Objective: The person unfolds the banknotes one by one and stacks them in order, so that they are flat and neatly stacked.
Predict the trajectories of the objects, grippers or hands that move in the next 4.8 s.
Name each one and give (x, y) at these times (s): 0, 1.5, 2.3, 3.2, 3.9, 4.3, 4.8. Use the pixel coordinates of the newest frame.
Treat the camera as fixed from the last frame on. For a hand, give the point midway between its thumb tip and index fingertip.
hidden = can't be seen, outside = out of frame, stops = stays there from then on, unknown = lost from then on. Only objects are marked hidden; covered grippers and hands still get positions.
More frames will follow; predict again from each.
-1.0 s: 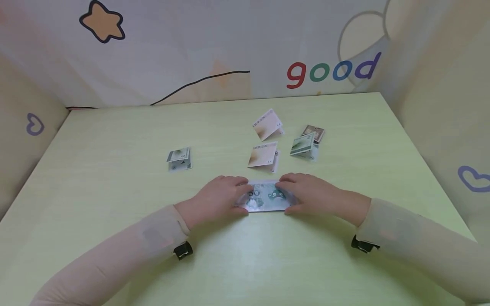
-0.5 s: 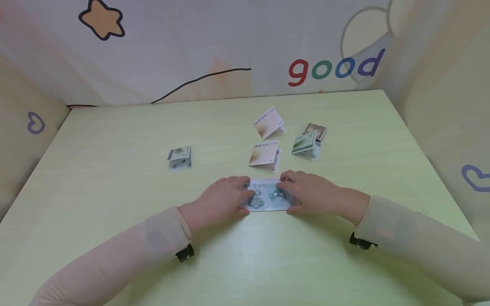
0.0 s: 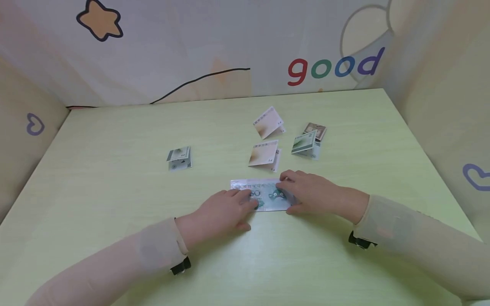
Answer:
left hand: (255, 211) (255, 217) (249, 213) (260, 156) (269, 147) (272, 149) (270, 144)
right hand: (282, 196) (284, 211) (288, 209) stops

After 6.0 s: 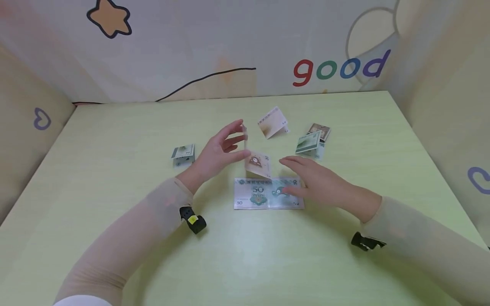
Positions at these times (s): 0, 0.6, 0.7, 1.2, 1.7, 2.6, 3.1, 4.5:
pink 20 banknote: (252, 160) (265, 161) (266, 161) (265, 163) (268, 164) (269, 176) (269, 190) (267, 193)
left hand: (249, 136) (260, 141) (261, 141) (256, 143) (251, 169) (257, 182) (258, 193) (266, 218)
right hand: (281, 174) (275, 168) (275, 168) (279, 167) (285, 166) (282, 177) (284, 190) (284, 197)

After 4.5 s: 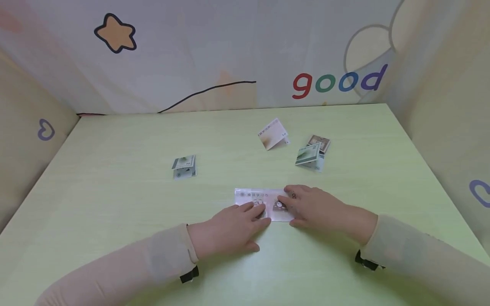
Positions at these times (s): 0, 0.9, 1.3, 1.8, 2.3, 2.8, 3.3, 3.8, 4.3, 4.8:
left hand: (266, 229) (266, 230) (266, 231) (263, 229) (252, 223) (252, 223) (253, 222) (253, 222) (253, 221) (258, 205)
right hand: (284, 207) (274, 208) (276, 211) (285, 217) (285, 215) (279, 176) (292, 134) (289, 132) stops

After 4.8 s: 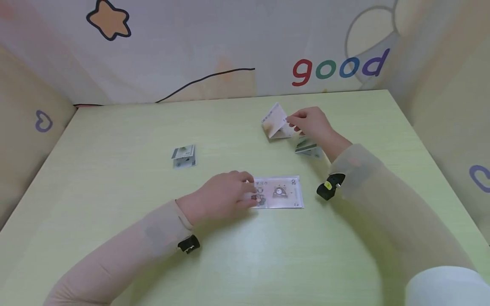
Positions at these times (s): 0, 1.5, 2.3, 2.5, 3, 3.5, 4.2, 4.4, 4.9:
pink 20 banknote: (276, 122) (259, 147) (265, 157) (265, 159) (266, 162) (269, 170) (269, 186) (269, 190) (267, 193)
left hand: (258, 195) (263, 141) (265, 139) (261, 138) (254, 157) (259, 175) (260, 188) (260, 191) (258, 197)
right hand: (288, 123) (272, 150) (264, 167) (267, 166) (278, 163) (276, 170) (280, 186) (283, 190) (283, 202)

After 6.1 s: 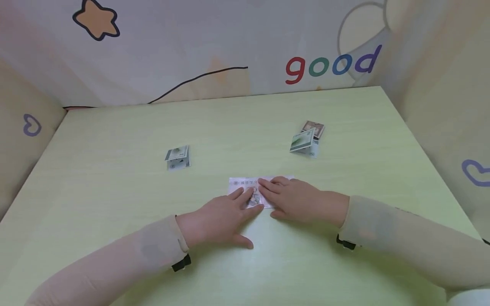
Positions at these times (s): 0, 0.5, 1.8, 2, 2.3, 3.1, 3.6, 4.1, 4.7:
small gray-green 2 banknote: (178, 157) (178, 157) (178, 157) (178, 157) (178, 157) (179, 158) (189, 154) (217, 155) (247, 161)
left hand: (260, 220) (246, 220) (231, 215) (225, 206) (200, 169) (180, 155) (181, 140) (206, 140) (232, 147)
right hand: (267, 199) (267, 200) (283, 206) (283, 205) (284, 204) (282, 196) (279, 182) (277, 169) (265, 168)

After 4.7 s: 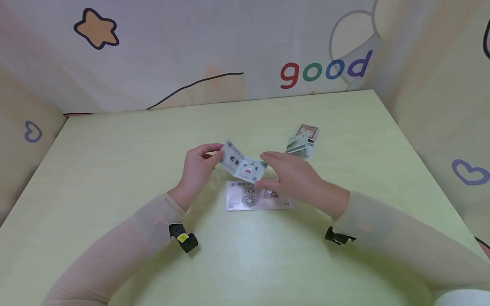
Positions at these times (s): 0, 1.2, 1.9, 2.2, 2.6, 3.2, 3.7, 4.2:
small gray-green 2 banknote: (243, 163) (253, 170) (256, 183) (257, 191) (257, 196) stops
left hand: (228, 150) (238, 162) (243, 183) (243, 192) (244, 196) (251, 215) (252, 216) (244, 217)
right hand: (260, 170) (270, 173) (272, 180) (273, 188) (273, 193) (273, 193) (265, 213) (273, 211)

